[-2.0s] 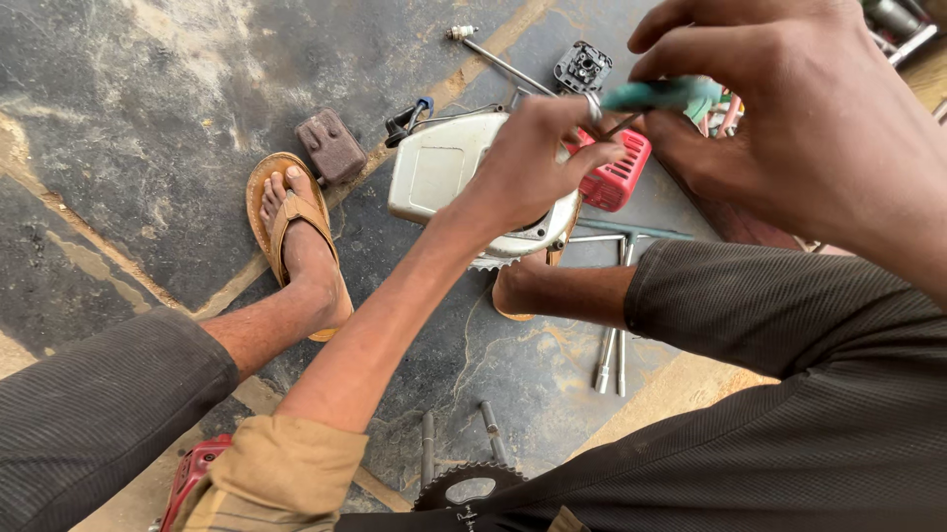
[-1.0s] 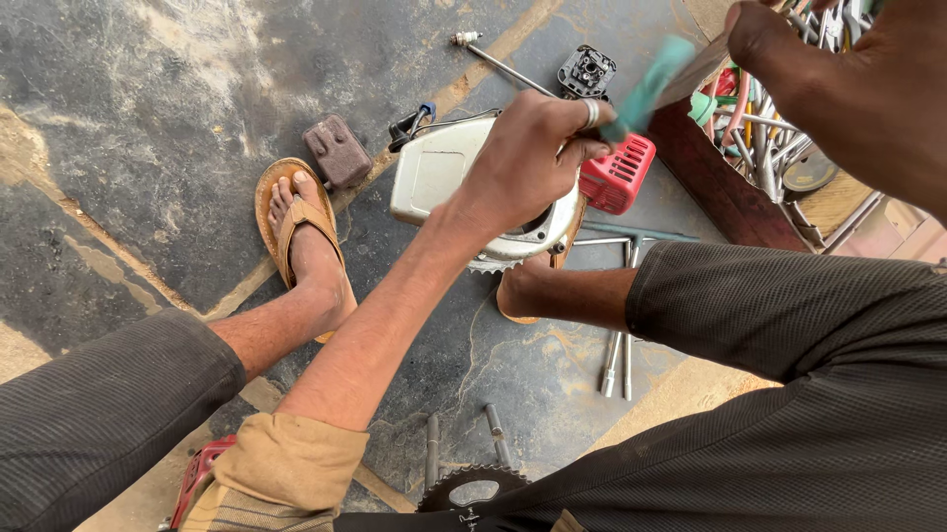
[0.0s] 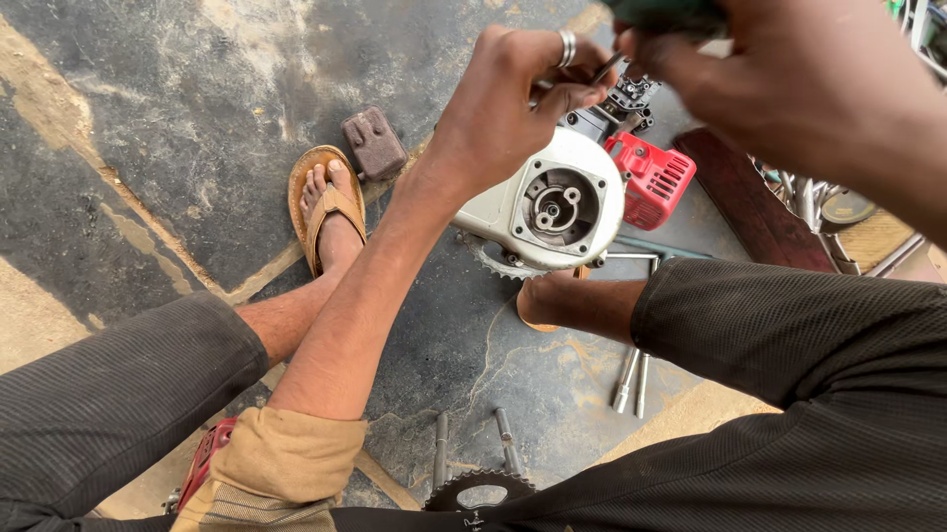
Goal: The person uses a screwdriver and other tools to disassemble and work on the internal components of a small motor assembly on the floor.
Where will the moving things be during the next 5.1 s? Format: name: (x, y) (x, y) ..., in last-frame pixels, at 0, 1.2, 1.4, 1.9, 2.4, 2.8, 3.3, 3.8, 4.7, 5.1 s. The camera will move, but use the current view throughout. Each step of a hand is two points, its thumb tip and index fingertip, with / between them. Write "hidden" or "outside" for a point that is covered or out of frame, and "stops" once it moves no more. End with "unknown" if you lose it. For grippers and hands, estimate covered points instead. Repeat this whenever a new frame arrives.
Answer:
teal T-handle screwdriver: (654, 21) (574, 10) (550, 5) outside (544, 2) hidden hidden hidden (599, 30) (587, 43)
small motor with white housing: (533, 199) (528, 194) (523, 180) (535, 159) (525, 155) (527, 156) (529, 157) (526, 153) (515, 175) (512, 180)
left hand: (606, 92)/(616, 68) (565, 138)/(536, 90) (605, 184)/(512, 105) (626, 219)/(604, 122) (614, 215)/(597, 126) (606, 214)/(596, 133) (608, 208)/(594, 122) (607, 222)/(606, 141) (596, 206)/(580, 149) (590, 171)/(563, 133)
right hand: (648, 48)/(651, 28) (584, 43)/(594, 5) (577, 42)/(581, 6) (585, 2)/outside (567, 14)/outside (565, 33)/(541, 25) (552, 41)/(551, 26) (573, 102)/(561, 55) (600, 88)/outside (624, 66)/(567, 87)

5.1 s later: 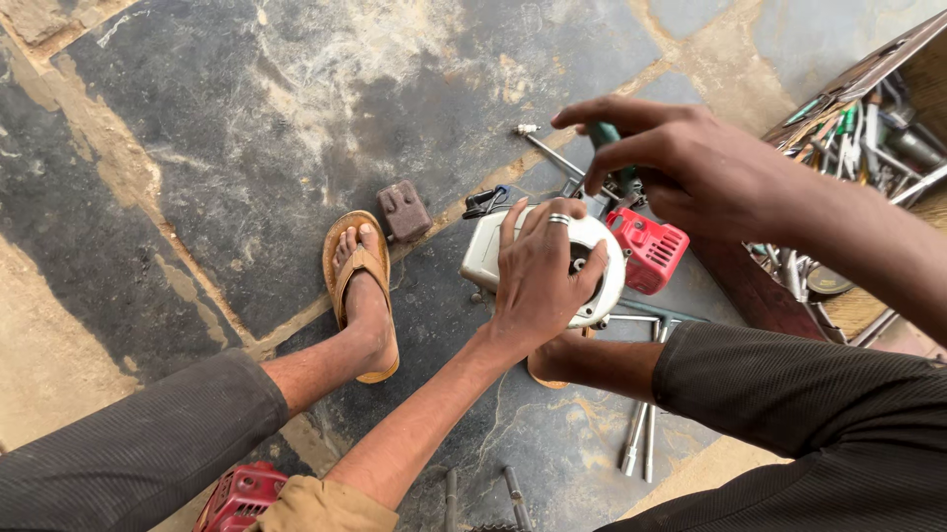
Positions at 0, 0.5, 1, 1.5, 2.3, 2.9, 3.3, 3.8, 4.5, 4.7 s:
teal T-handle screwdriver: (611, 154) (600, 164) (587, 156) (596, 144) (591, 148) (602, 161) (597, 141) (608, 158) (610, 147) (645, 108)
left hand: (609, 254)/(586, 220) (578, 194)/(584, 177) (590, 193)/(578, 187) (582, 189)/(573, 186) (581, 197)/(585, 186) (585, 191)/(579, 184) (575, 187)/(586, 176) (585, 197)/(589, 176) (573, 200)/(576, 182) (559, 193)/(576, 185)
right hand: (643, 174)/(593, 187) (592, 186)/(571, 188) (633, 165)/(619, 101) (673, 196)/(663, 141) (589, 188)/(588, 115) (573, 193)/(564, 115) (616, 169)/(546, 119) (589, 192)/(587, 149) (610, 167)/(584, 141) (623, 138)/(617, 106)

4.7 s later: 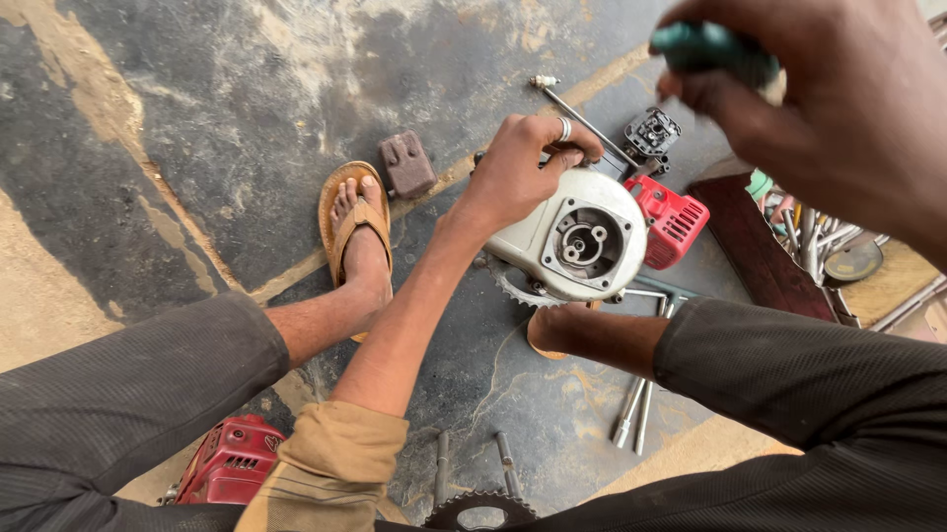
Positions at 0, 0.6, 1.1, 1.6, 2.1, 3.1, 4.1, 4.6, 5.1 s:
teal T-handle screwdriver: (704, 53) (588, 209) (571, 255) hidden hidden (599, 267) (607, 275) (597, 279) (571, 275)
small motor with white housing: (564, 229) (546, 233) (556, 234) (563, 213) (579, 220) (568, 216) (574, 248) stops
left hand: (582, 156)/(601, 147) (579, 150)/(594, 144) (590, 152)/(586, 160) (595, 167)/(567, 183) (599, 158)/(564, 186) (606, 155)/(574, 181) (572, 286)/(587, 271) (578, 291)/(587, 281) (568, 289)/(584, 282)
right hand: (675, 88)/(672, 50) (593, 229)/(566, 191) (549, 297)/(591, 260) (541, 314)/(589, 268) (540, 355)/(577, 298) (612, 337)/(548, 295) (640, 267)/(606, 208) (643, 239)/(627, 190) (639, 242)/(631, 192)

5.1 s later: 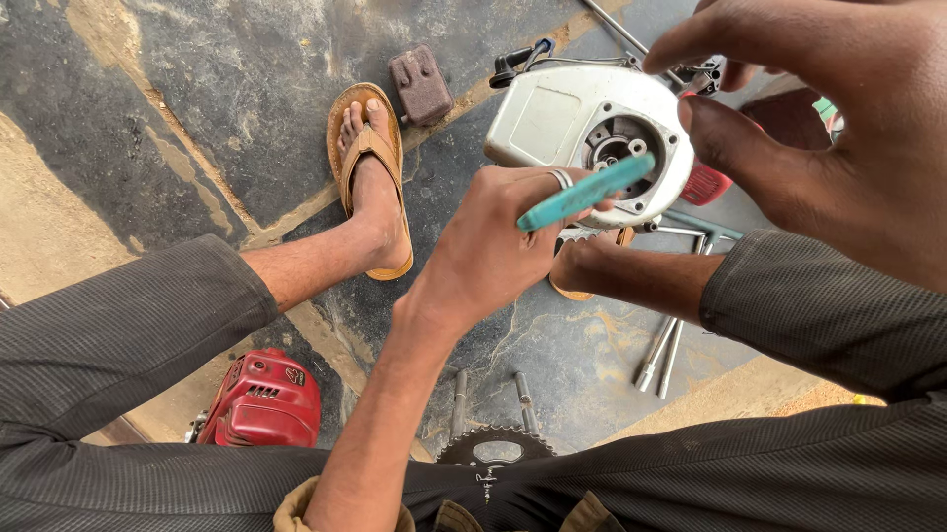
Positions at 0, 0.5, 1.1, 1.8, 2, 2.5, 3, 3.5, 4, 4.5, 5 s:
teal T-handle screwdriver: (584, 194) (587, 199) (582, 190) (629, 176) (641, 174) (594, 164) (691, 107) (749, 139) (721, 143) (766, 213) (725, 203)
small motor with white housing: (589, 140) (589, 140) (589, 140) (589, 140) (589, 140) (589, 140) (589, 140) (589, 140) (558, 139) stops
left hand: (581, 209)/(599, 202) (580, 218)/(590, 208) (577, 207)/(595, 199) (591, 202)/(584, 190) (606, 207)/(592, 189) (566, 215)/(552, 197) (561, 206)/(555, 196) (603, 174)/(607, 157) (683, 225)/(670, 198) (694, 236)/(673, 218) (693, 240)/(667, 216)
right hand: (663, 135)/(656, 69) (664, 140)/(661, 77) (664, 138)/(656, 77) (622, 203)/(616, 94) (614, 221)/(596, 107) (609, 217)/(606, 154) (673, 167)/(685, 113) (748, 168)/(740, 128) (729, 169)/(712, 130) (787, 215)/(729, 174) (801, 144)/(764, 105)

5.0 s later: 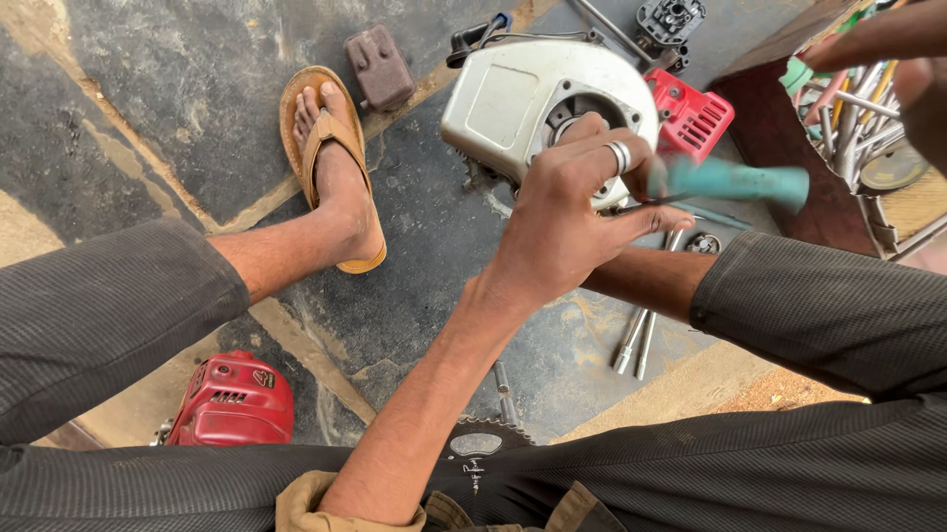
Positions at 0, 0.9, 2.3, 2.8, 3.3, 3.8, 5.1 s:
teal T-handle screwdriver: (719, 183) (721, 201) (748, 159) (750, 156) (828, 124) (897, 43) (836, 86)
small motor with white housing: (549, 115) (557, 115) (574, 113) (570, 114) (559, 117) stops
left hand: (687, 223)/(659, 199) (673, 222)/(663, 210) (683, 212)/(666, 193) (689, 212)/(649, 194) (624, 213)/(626, 202) (635, 221)/(642, 203) (642, 226)/(629, 201)
right hand: (796, 121)/(759, 80) (805, 108)/(781, 74) (740, 202)/(706, 111) (723, 221)/(691, 117) (765, 153)/(739, 107) (831, 83)/(827, 52) (793, 112)/(782, 71)

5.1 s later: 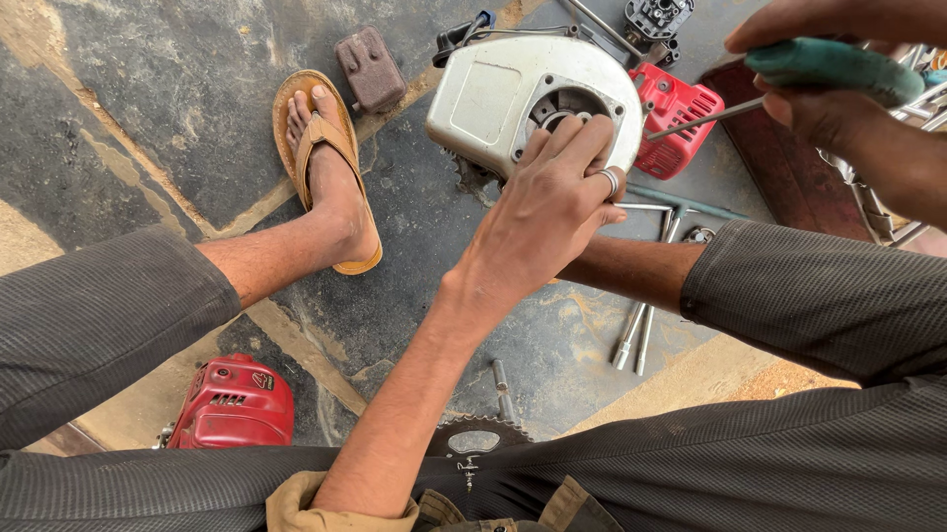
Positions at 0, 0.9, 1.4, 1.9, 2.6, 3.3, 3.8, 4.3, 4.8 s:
teal T-handle screwdriver: (814, 77) (803, 89) (807, 83) (799, 90) (792, 95) (791, 97) (798, 98) (792, 106) (790, 106)
right hand: (773, 104)/(761, 64) (763, 113)/(734, 59) (772, 112)/(748, 63) (756, 119)/(731, 67) (760, 115)/(727, 74) (750, 103)/(714, 67) (753, 109)/(719, 69) (744, 113)/(703, 75) (749, 115)/(707, 74)

